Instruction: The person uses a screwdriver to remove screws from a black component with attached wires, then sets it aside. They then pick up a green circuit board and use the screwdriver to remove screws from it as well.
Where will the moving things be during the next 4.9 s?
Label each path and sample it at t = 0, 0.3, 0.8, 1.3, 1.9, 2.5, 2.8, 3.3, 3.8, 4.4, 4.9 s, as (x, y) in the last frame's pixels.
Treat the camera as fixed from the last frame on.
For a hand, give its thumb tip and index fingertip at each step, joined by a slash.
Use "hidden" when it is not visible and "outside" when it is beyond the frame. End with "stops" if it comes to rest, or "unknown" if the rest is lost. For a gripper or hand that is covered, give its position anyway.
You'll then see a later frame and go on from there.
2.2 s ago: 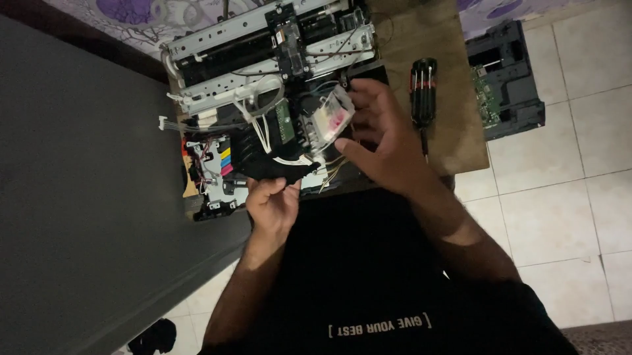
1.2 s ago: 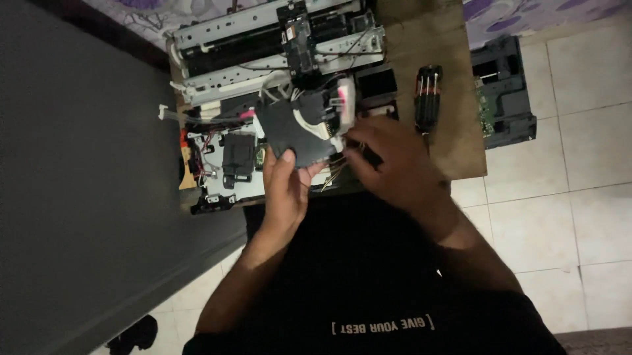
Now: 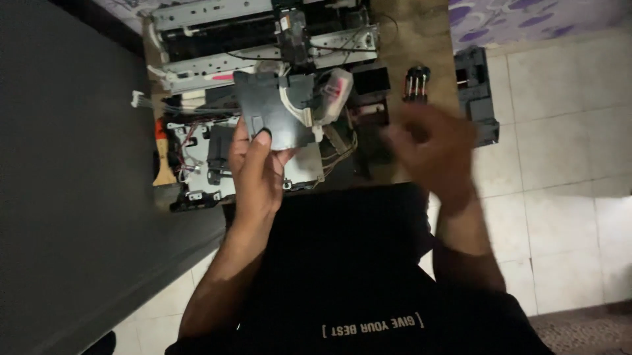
black printer carriage with white wires and clear ink damper: (275, 110) (282, 109) (287, 111) (279, 107) (281, 109) (280, 110) (282, 108) (283, 106) stops
black and red multi-bit screwdriver: (416, 91) (411, 94) (444, 85) (431, 104) (424, 104) (457, 109) (445, 98) (445, 112) (436, 110) (434, 104) (427, 103)
left hand: (264, 131)/(257, 103) (275, 138)/(268, 107) (275, 140)/(273, 111) (266, 133)/(270, 109) (270, 135)/(272, 111) (272, 138)/(274, 112) (272, 136)/(273, 109) (274, 133)/(275, 108) (277, 136)/(278, 110) stops
right hand: (383, 124)/(389, 111) (400, 123)/(426, 97) (458, 92)/(453, 61) (449, 100)/(441, 83) (446, 75)/(442, 73) (460, 102)/(481, 58) (447, 85)/(464, 68) (434, 128)/(458, 105) (433, 118)/(439, 103) (436, 112)/(440, 95) (424, 112)/(430, 100)

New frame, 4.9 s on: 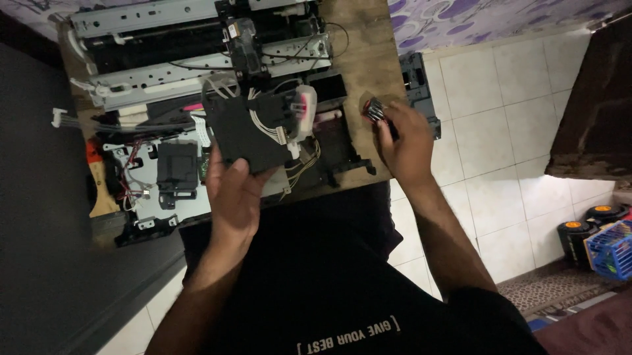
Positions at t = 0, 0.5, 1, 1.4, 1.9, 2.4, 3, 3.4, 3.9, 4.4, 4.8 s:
black and red multi-bit screwdriver: (380, 114) (381, 112) (382, 110) (384, 108) (414, 123) (392, 130) (392, 159) (324, 136) (341, 116) (338, 119) (365, 130)
left hand: (241, 160)/(235, 131) (240, 160)/(235, 130) (237, 164)/(233, 130) (240, 164)/(232, 131) (242, 164)/(230, 134) (227, 159)/(224, 127) (204, 154)/(213, 122) (205, 156)/(208, 122) (280, 156)/(224, 133) (291, 158)/(211, 131) (280, 156)/(216, 138)
right hand: (378, 123)/(382, 111) (382, 115)/(387, 115) (378, 118)/(387, 107) (378, 114)/(394, 116) (472, 109)/(450, 107) (409, 125)/(402, 120) (363, 166)/(388, 125) (285, 161)/(306, 117) (298, 135)/(325, 96) (298, 135)/(319, 99) (335, 145)/(351, 104)

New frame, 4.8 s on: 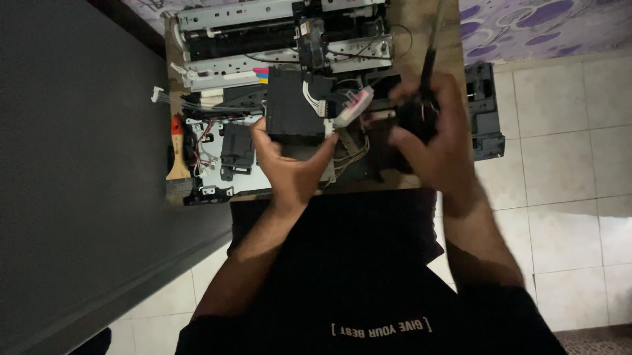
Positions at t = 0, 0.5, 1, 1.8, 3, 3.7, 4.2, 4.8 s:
black printer carriage with white wires and clear ink damper: (297, 106) (299, 108) (302, 108) (299, 113) (286, 114) stops
black and red multi-bit screwdriver: (419, 118) (464, 150) (403, 248) (404, 204) (404, 185) (407, 182) (404, 181) (403, 160)
left hand: (331, 140)/(277, 117) (333, 138)/(281, 118) (343, 141)/(293, 123) (334, 146)/(286, 126) (322, 150)/(277, 131) (320, 150)/(273, 130) (315, 149)/(269, 127) (319, 148)/(272, 125)
right hand: (386, 129)/(407, 92) (479, 106)/(459, 118) (414, 265)/(389, 205) (394, 222)/(375, 171) (396, 202)/(369, 159) (400, 199)/(369, 160) (397, 199)/(366, 164) (406, 191)/(365, 126)

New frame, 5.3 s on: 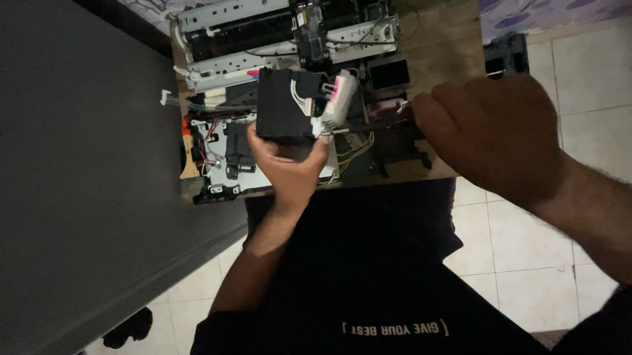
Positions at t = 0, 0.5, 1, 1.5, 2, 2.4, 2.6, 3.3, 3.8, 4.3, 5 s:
black printer carriage with white wires and clear ink damper: (287, 106) (287, 100) (286, 99) (290, 100) stops
black and red multi-bit screwdriver: (407, 122) (404, 131) (397, 109) (406, 113) (405, 111) (413, 116) (409, 109) (416, 118) (407, 117) (411, 112) (419, 111)
left hand: (323, 137)/(264, 118) (326, 130)/(271, 109) (322, 131)/(259, 112) (328, 130)/(273, 108) (329, 128)/(277, 108) (329, 125)/(277, 105) (334, 127)/(278, 105) (332, 126)/(276, 104) (333, 129)/(277, 106) (331, 127)/(270, 106) (332, 126)/(280, 102)
right hand: (420, 104)/(434, 112) (408, 144)/(433, 112) (431, 91)/(416, 92) (436, 85)/(428, 99) (405, 126)/(413, 82) (417, 132)/(423, 100) (437, 102)/(429, 97) (433, 105)/(436, 102) (411, 134)/(412, 87) (446, 90)/(435, 95) (426, 117)/(426, 99)

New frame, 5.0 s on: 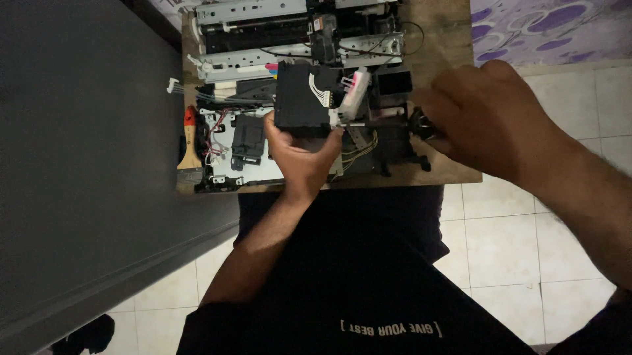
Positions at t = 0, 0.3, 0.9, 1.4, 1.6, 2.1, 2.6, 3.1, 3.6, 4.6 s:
right hand: (426, 129)/(427, 113) (447, 107)/(431, 116) (442, 118)/(433, 106) (427, 143)/(428, 108) (421, 132)/(418, 99) (406, 145)/(423, 106) (422, 122)/(427, 98) (407, 137)/(426, 108) (440, 115)/(442, 113) (444, 112)/(443, 106)

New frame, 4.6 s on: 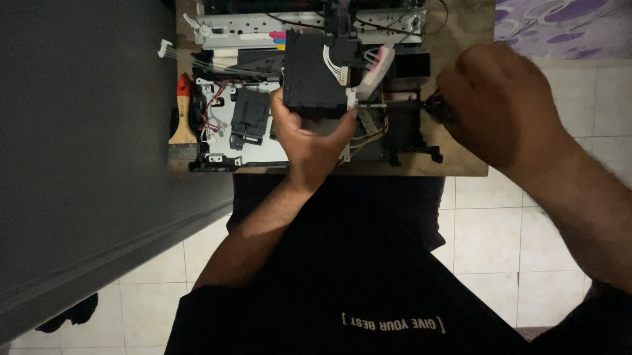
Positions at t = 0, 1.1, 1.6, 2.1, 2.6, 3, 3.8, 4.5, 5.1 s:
black printer carriage with white wires and clear ink damper: (316, 74) (321, 74) (318, 73) (318, 74) (317, 73) (318, 73) (333, 64) stops
black and red multi-bit screwdriver: (437, 106) (446, 96) (442, 101) (440, 114) (421, 119) (420, 121) (446, 139) (446, 137) (453, 139)
left hand: (353, 114)/(301, 81) (357, 112)/(307, 80) (355, 109)/(305, 80) (355, 110)/(304, 80) (355, 111)/(306, 80) (354, 114)/(300, 84) (371, 120)/(308, 77) (368, 119)/(314, 71) (369, 116)/(314, 72)
right hand: (461, 100)/(462, 93) (427, 89)/(432, 88) (437, 109)/(421, 100) (440, 123)/(441, 122) (452, 140)/(407, 108) (445, 133)/(410, 116) (445, 154)/(418, 127) (443, 154)/(416, 136) (450, 159)/(422, 132)

